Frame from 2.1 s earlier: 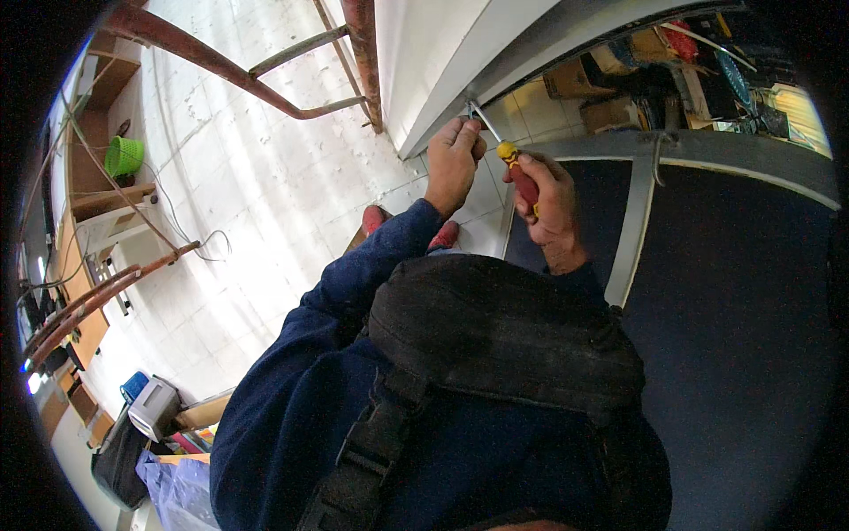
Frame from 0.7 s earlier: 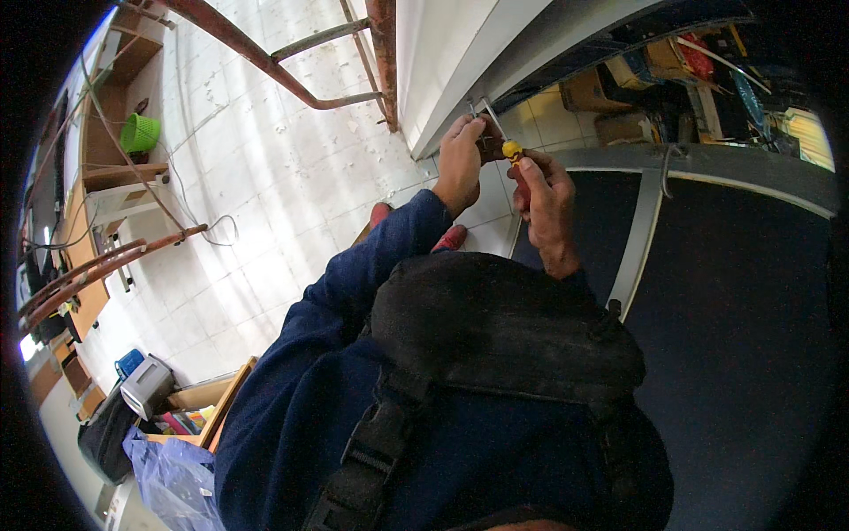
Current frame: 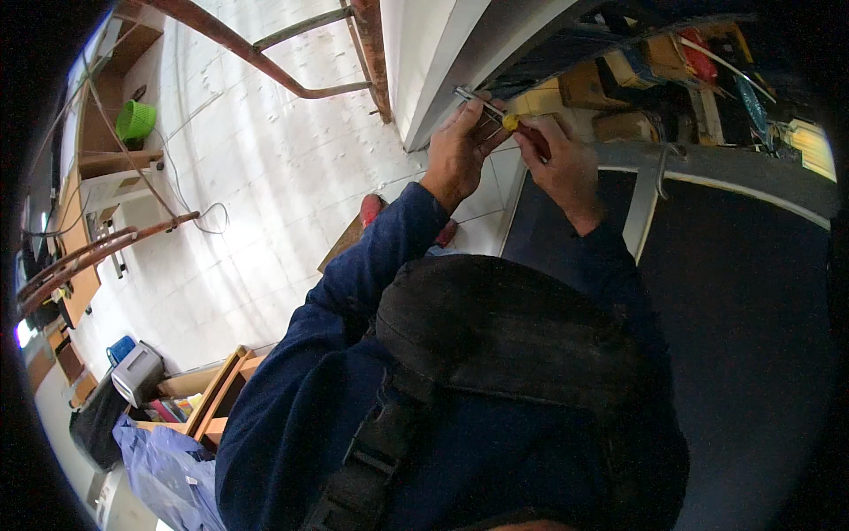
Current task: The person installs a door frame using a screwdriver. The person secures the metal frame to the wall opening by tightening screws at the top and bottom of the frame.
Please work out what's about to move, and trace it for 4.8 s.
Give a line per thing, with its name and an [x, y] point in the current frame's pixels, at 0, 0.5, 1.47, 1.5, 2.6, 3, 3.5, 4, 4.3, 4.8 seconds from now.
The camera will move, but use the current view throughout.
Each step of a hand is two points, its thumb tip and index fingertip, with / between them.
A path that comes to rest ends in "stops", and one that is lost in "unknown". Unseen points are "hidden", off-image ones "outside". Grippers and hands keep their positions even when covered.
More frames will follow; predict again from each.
red and yellow screwdriver: [513, 125] [493, 149] [508, 129] [504, 132] [504, 137] [503, 134] [504, 135] [503, 135] [503, 137] [501, 143]
left hand: [471, 101]/[488, 100] [470, 110]/[483, 112] [463, 103]/[482, 101] [461, 104]/[480, 103] [444, 117]/[440, 114] [441, 103]/[432, 105] [451, 103]/[459, 110] [451, 104]/[458, 113] [454, 104]/[460, 112] [458, 107]/[462, 116]
right hand: [519, 139]/[527, 124] [498, 156]/[499, 153] [525, 137]/[514, 152] [521, 141]/[510, 155] [506, 143]/[504, 158] [504, 143]/[500, 151] [505, 142]/[500, 152] [505, 145]/[500, 148] [506, 146]/[502, 151] [502, 153]/[498, 152]

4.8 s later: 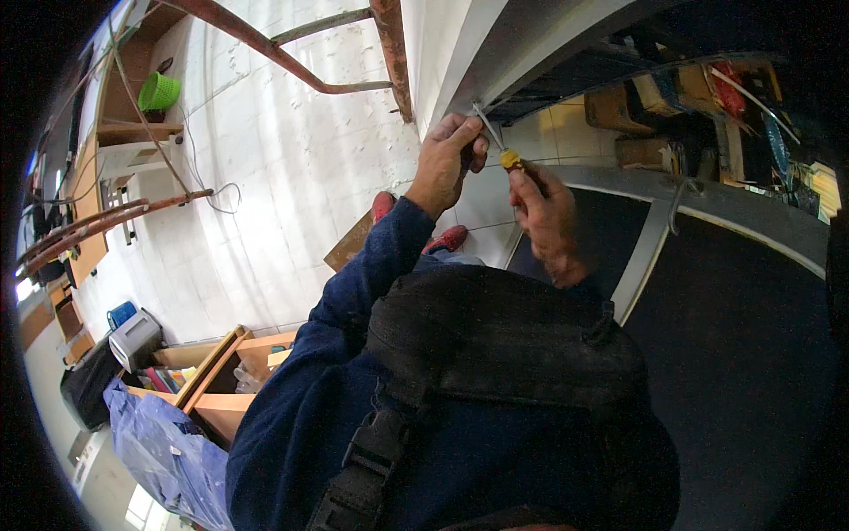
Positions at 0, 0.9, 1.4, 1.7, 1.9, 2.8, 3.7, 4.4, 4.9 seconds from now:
red and yellow screwdriver: [512, 162] [501, 171] [505, 169] [507, 169] [496, 172] [500, 173] stops
long silver screw: [475, 106] [490, 106] [493, 106] [490, 104] [488, 106] [492, 107] stops
long silver screw: [468, 112] [466, 120] [471, 119] [472, 119] [469, 119] [471, 121] [473, 120] [477, 118] [474, 128]
left hand: [473, 120]/[476, 129] [488, 122]/[500, 133] [488, 117]/[506, 129] [489, 119]/[507, 131] [486, 118]/[503, 129] [487, 121]/[504, 133] [487, 121]/[508, 132] [495, 122]/[514, 131] [496, 133]/[514, 144]
right hand: [512, 172]/[509, 170] [525, 180]/[492, 181] [525, 188]/[505, 181] [511, 187]/[509, 177] [523, 190]/[486, 206] [506, 193]/[497, 199] [509, 187]/[496, 195] [531, 193]/[508, 198] [516, 195]/[503, 200]

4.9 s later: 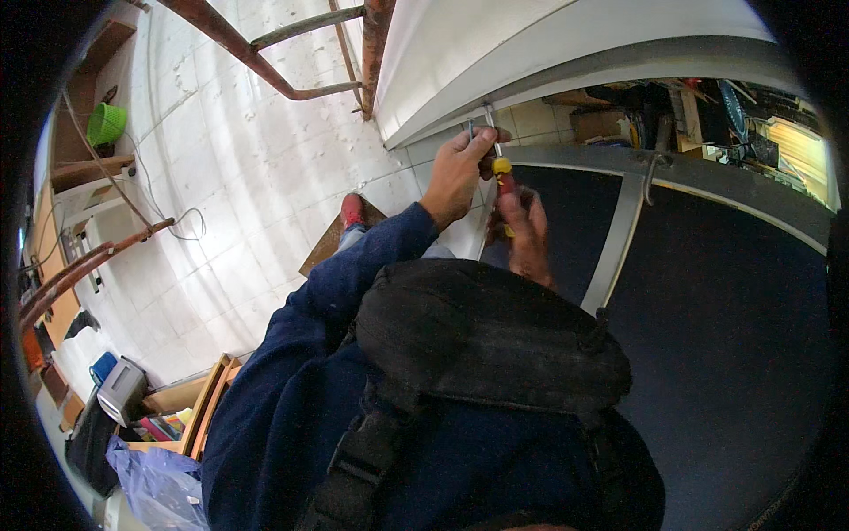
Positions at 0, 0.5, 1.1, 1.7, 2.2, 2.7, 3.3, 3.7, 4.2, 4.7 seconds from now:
red and yellow screwdriver: [503, 171] [505, 174] [514, 209] [516, 184] [534, 179] [527, 183] [529, 189] [530, 193] [535, 193] [540, 196]
long silver screw: [487, 106] [491, 107] hidden hidden hidden [466, 90] hidden hidden hidden hidden
long silver screw: [470, 129] [473, 127] [448, 117] [441, 103] [461, 102] hidden hidden hidden [450, 110] hidden
left hand: [494, 133]/[509, 141] [491, 130]/[509, 141] [488, 106]/[477, 123] [463, 99]/[455, 98] [490, 93]/[483, 93] [462, 103]/[463, 103] [464, 97]/[462, 104] [460, 92]/[462, 102] [471, 96]/[470, 96] [467, 91]/[465, 95]
right hand: [519, 192]/[501, 196] [529, 196]/[492, 203] [524, 242]/[518, 236] [537, 208]/[515, 215] [547, 200]/[526, 198] [544, 208]/[522, 211] [547, 214]/[523, 217] [547, 217]/[528, 222] [552, 218]/[530, 222] [557, 220]/[533, 221]

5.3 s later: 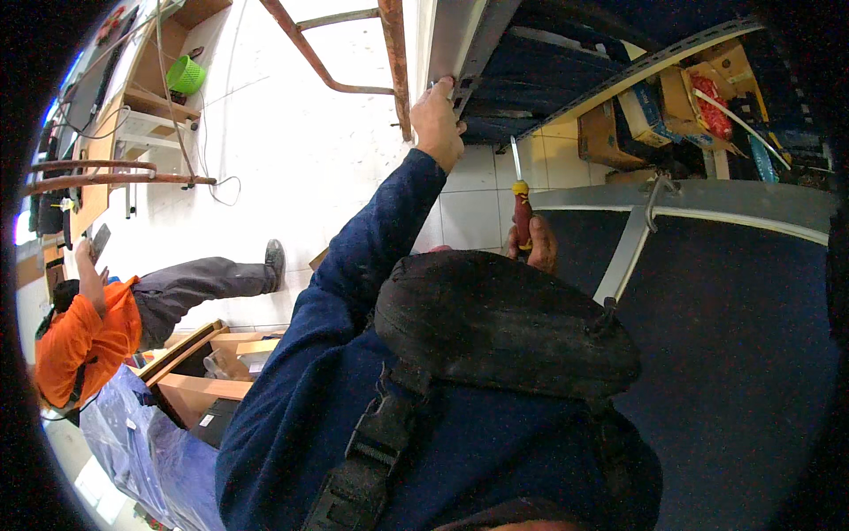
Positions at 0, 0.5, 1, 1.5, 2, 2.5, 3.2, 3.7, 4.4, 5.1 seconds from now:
red and yellow screwdriver: [520, 192] [507, 187] [500, 189] [503, 189] [506, 190] [504, 191] [504, 192] [503, 192] [508, 199] [508, 204]
left hand: [448, 81]/[452, 85] [445, 93]/[450, 101] [440, 83]/[443, 94] stops
right hand: [537, 217]/[515, 224] [512, 214]/[515, 207] [510, 214]/[509, 209] [515, 214]/[510, 210] [517, 215]/[512, 213] [515, 214]/[511, 212] [515, 216]/[511, 214] [513, 217]/[510, 213] [518, 222]/[512, 221] [518, 225]/[510, 223]

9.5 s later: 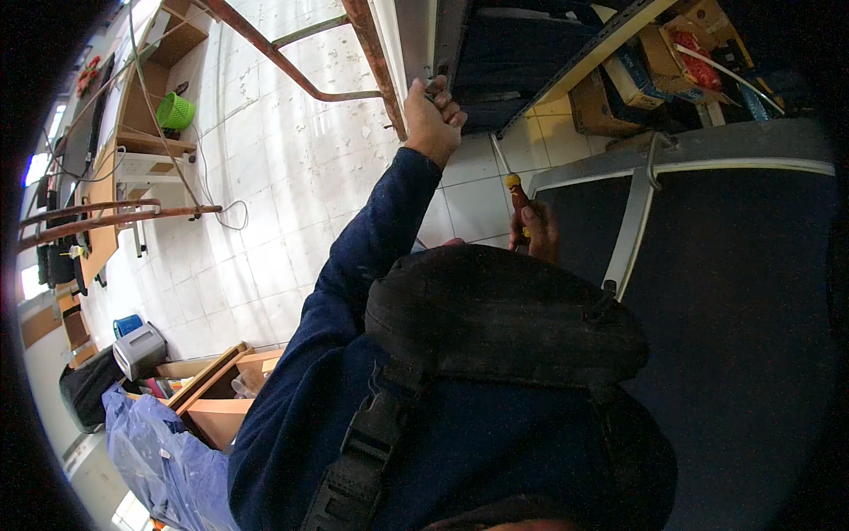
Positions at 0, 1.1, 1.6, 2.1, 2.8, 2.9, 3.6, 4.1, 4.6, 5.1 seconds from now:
long silver screw: [428, 73] [429, 75] [424, 71] [426, 73] [425, 70] [427, 72] [425, 73] [425, 70] [429, 74] [425, 131]
long silver screw: hidden hidden hidden hidden hidden hidden hidden hidden [435, 110] [410, 141]
left hand: [422, 77]/[440, 81] [421, 79]/[443, 85] [419, 80]/[439, 85] [415, 77]/[435, 85] [422, 79]/[439, 82] [421, 77]/[439, 82] [421, 78]/[437, 85] [426, 79]/[435, 84] [426, 85]/[436, 92] [421, 141]/[430, 134]
right hand: [529, 208]/[522, 207] [524, 208]/[520, 207] [526, 206]/[520, 204] [525, 207]/[521, 205] [525, 206]/[521, 204] [525, 207]/[521, 205] [523, 208]/[518, 206] [523, 208]/[519, 207] [524, 208]/[519, 206] [511, 207]/[506, 195]

